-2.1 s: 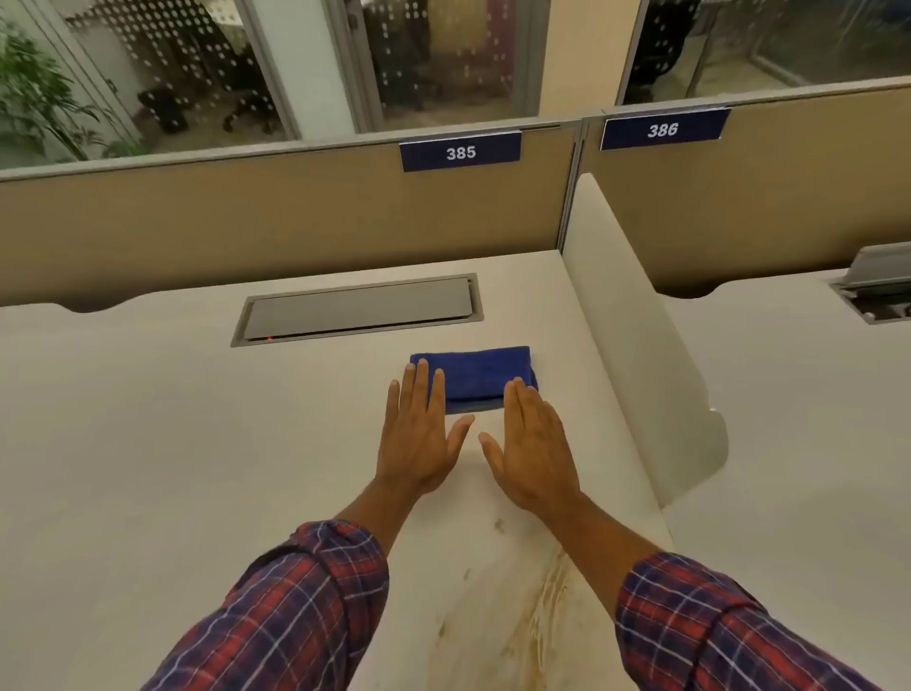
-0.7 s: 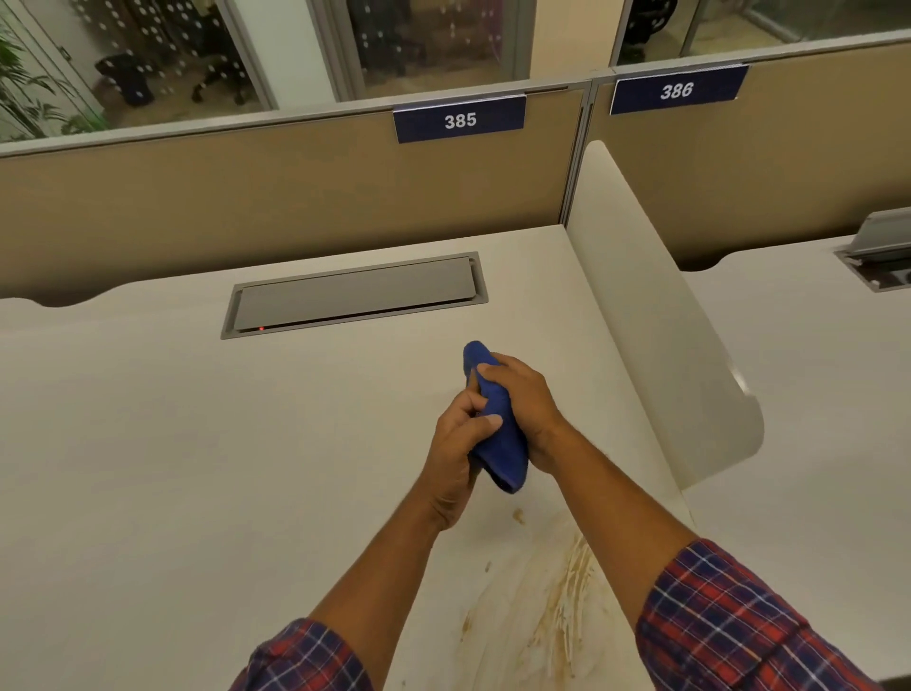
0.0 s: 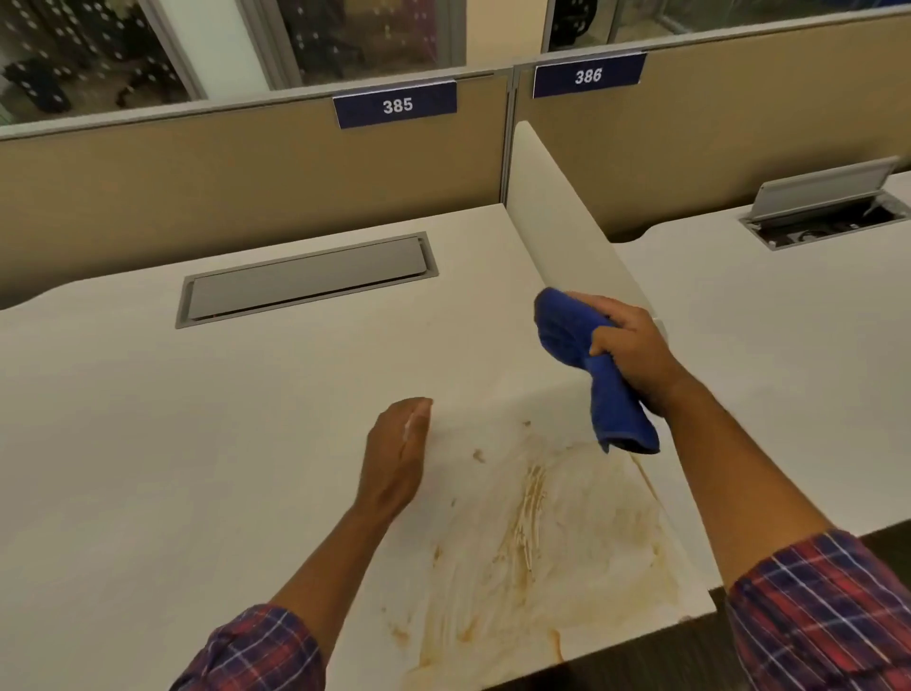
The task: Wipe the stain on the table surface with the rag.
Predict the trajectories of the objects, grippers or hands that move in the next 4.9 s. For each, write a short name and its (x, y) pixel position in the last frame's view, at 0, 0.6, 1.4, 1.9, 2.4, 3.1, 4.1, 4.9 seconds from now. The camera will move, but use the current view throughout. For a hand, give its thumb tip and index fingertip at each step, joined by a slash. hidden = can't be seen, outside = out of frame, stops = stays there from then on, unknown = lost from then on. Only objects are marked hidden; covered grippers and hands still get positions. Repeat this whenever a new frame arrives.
blue rag: (601, 370) (551, 419) (566, 426) (529, 465) (513, 448) (495, 474) (425, 597) outside
left hand: (418, 409)/(430, 407) (395, 475)/(379, 440) (389, 472)/(378, 440) (390, 472)/(378, 439) (394, 476)/(376, 442) (317, 547)/(283, 501) (311, 550)/(282, 501) (292, 600)/(266, 544)
right hand: (588, 344)/(559, 304) (532, 418)/(539, 370) (566, 423)/(569, 377) (533, 458)/(513, 414) (502, 449)/(494, 406) (482, 468)/(481, 423) (407, 601)/(385, 547) outside/(372, 651)

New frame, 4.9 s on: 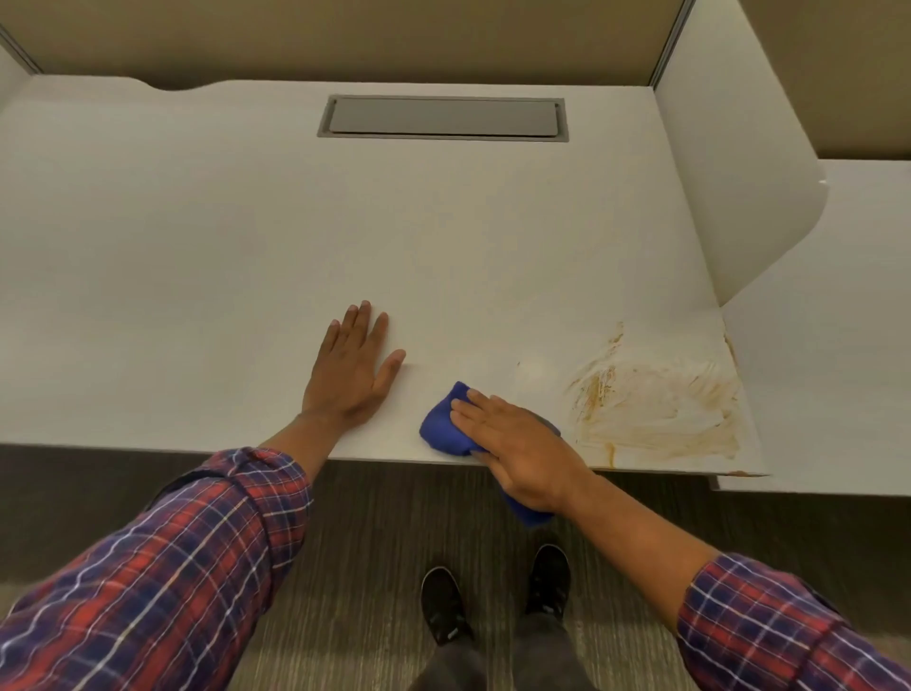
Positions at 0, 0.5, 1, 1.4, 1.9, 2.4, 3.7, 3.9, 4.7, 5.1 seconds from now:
blue rag: (487, 447) (527, 442) (504, 404) (479, 487) (613, 392) (681, 318) (634, 383) (631, 379) (599, 412) (615, 378)
left hand: (396, 354)/(378, 314) (395, 341)/(378, 310) (397, 344)/(380, 309) (398, 344)/(380, 309) (468, 309)/(451, 286) (512, 315)/(485, 282) (512, 316)/(486, 281) (514, 317)/(487, 282) (456, 364)/(437, 321) (454, 362)/(438, 322)
right hand: (475, 448)/(456, 405) (523, 397)/(502, 389) (503, 391)/(487, 359) (471, 467)/(450, 435) (638, 350)/(616, 337) (678, 305)/(671, 280) (612, 385)/(599, 342) (634, 360)/(631, 317) (585, 412)/(569, 369) (599, 368)/(608, 326)

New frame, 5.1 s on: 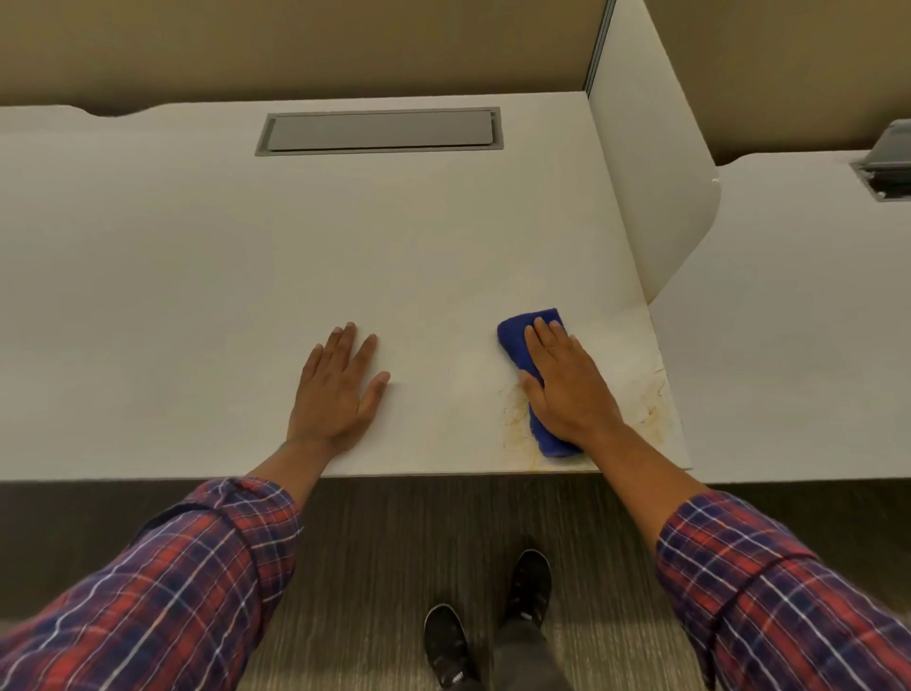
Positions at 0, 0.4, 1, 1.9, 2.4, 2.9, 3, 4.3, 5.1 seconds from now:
blue rag: (542, 380) (496, 426) (481, 430) (391, 468) (503, 385) (370, 436) (354, 449) (490, 452) (611, 300)
left hand: (379, 374)/(367, 334) (381, 374)/(367, 335) (326, 385)/(317, 348) (307, 393)/(304, 355) (310, 393)/(304, 353) (295, 394)/(301, 354) (292, 394)/(299, 353) (297, 386)/(300, 366) (525, 350)/(508, 319)
right hand: (526, 372)/(534, 329) (488, 425)/(489, 378) (501, 388)/(491, 364) (396, 435)/(381, 408) (504, 361)/(499, 333) (363, 443)/(357, 400) (352, 461)/(338, 423) (498, 416)/(489, 400) (608, 300)/(596, 272)

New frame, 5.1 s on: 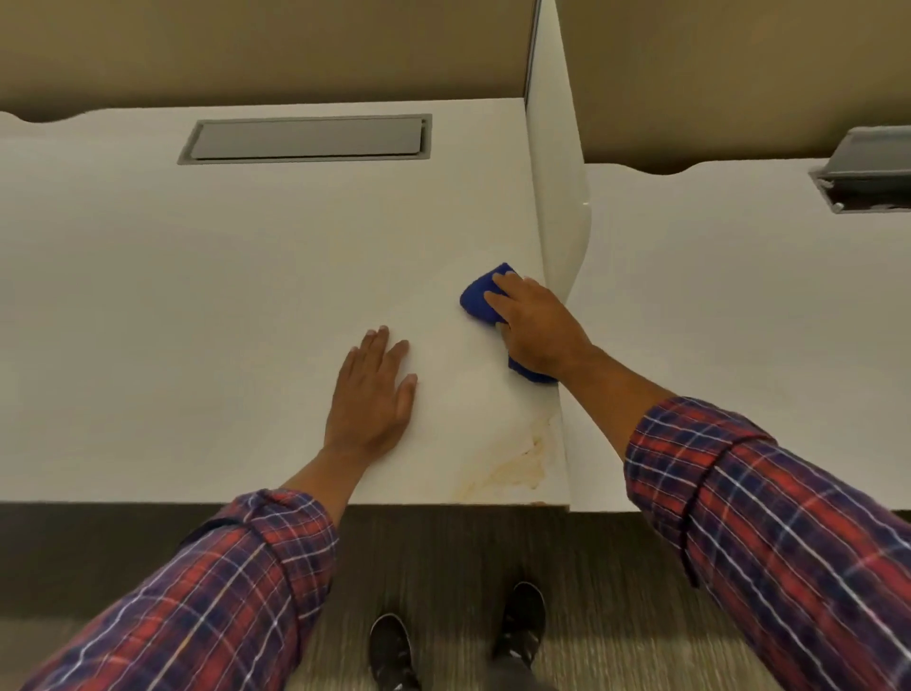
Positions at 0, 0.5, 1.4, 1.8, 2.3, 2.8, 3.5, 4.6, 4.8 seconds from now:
blue rag: (508, 322) (502, 360) (500, 427) (490, 466) (425, 515) (474, 442) (336, 474) (489, 321) (459, 343)
left hand: (408, 375)/(399, 341) (406, 376)/(401, 342) (405, 376)/(399, 344) (407, 377)/(399, 343) (364, 371)/(365, 342) (273, 411)/(270, 379) (259, 406)/(269, 376) stops
right hand: (504, 323)/(494, 293) (494, 383)/(485, 347) (500, 434)/(487, 394) (476, 489)/(471, 439) (439, 472)/(430, 433) (477, 435)/(482, 397) (352, 437)/(347, 408) (479, 305)/(491, 275) (448, 333)/(455, 300)

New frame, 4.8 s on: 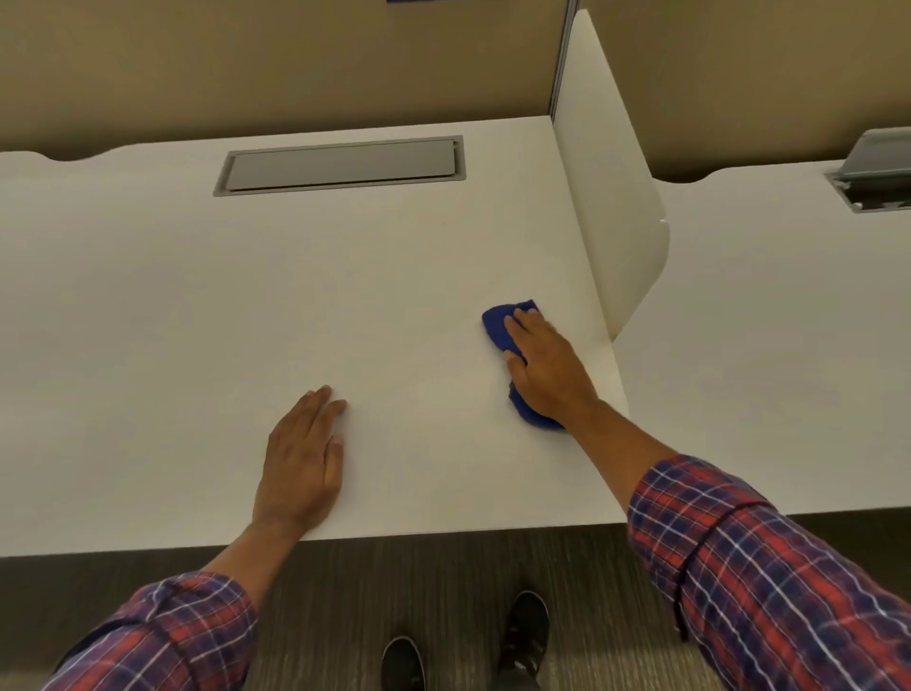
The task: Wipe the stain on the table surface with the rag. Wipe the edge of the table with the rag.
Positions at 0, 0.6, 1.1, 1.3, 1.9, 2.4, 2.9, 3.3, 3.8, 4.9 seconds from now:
blue rag: (524, 362) (428, 450) (360, 473) (328, 482) (263, 579) (391, 597) (579, 544) (733, 486) (701, 426) (619, 403)
left hand: (334, 439)/(339, 405) (308, 444)/(307, 403) (227, 457)/(229, 419) (222, 457)/(227, 419) (197, 468)/(222, 426) (242, 455)/(243, 425) (465, 435)/(447, 401) (607, 401)/(585, 368) (611, 381)/(599, 345) (604, 382)/(598, 348)
right hand: (513, 353)/(516, 319) (418, 440)/(423, 398) (349, 465)/(359, 423) (315, 479)/(323, 436) (263, 576)/(241, 531) (395, 548)/(380, 527) (604, 503)/(581, 489) (762, 442)/(727, 434) (716, 388)/(706, 375) (623, 377)/(621, 350)

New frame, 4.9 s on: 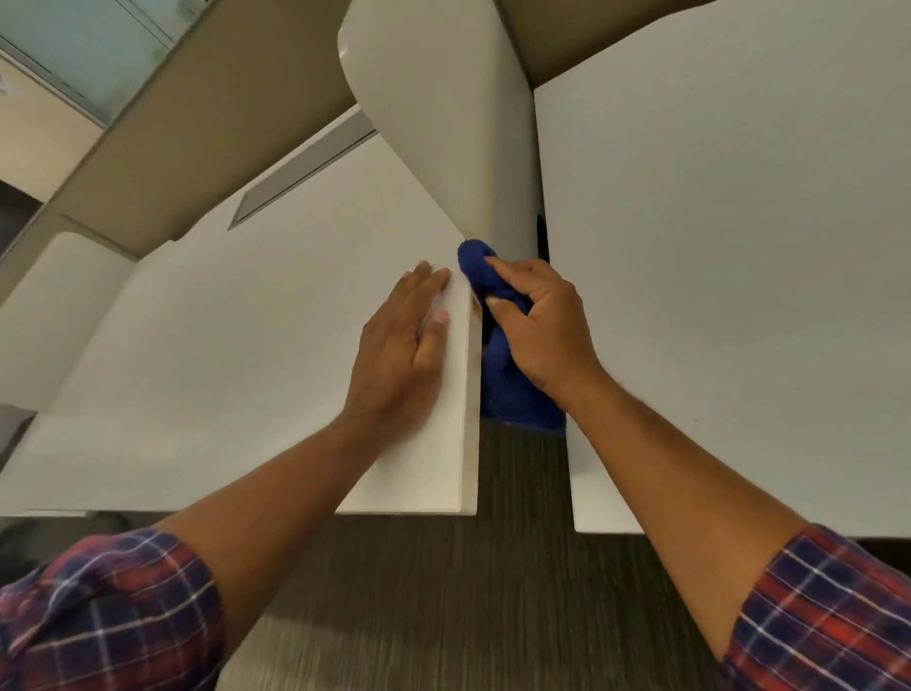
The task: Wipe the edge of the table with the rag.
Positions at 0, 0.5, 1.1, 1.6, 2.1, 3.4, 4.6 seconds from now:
blue rag: (505, 342) (524, 401) (508, 426) (493, 408) (514, 385) (492, 478) (447, 619)
left hand: (436, 310)/(441, 267) (440, 311)/(442, 266) (438, 313)/(443, 270) (436, 313)/(441, 269) (436, 312)/(443, 270) (430, 313)/(438, 274) (272, 378)/(286, 343)
right hand: (497, 302)/(492, 262) (516, 353)/(503, 304) (493, 386)/(485, 324) (483, 367)/(482, 312) (519, 320)/(508, 280) (490, 418)/(476, 373) (491, 610)/(539, 569)

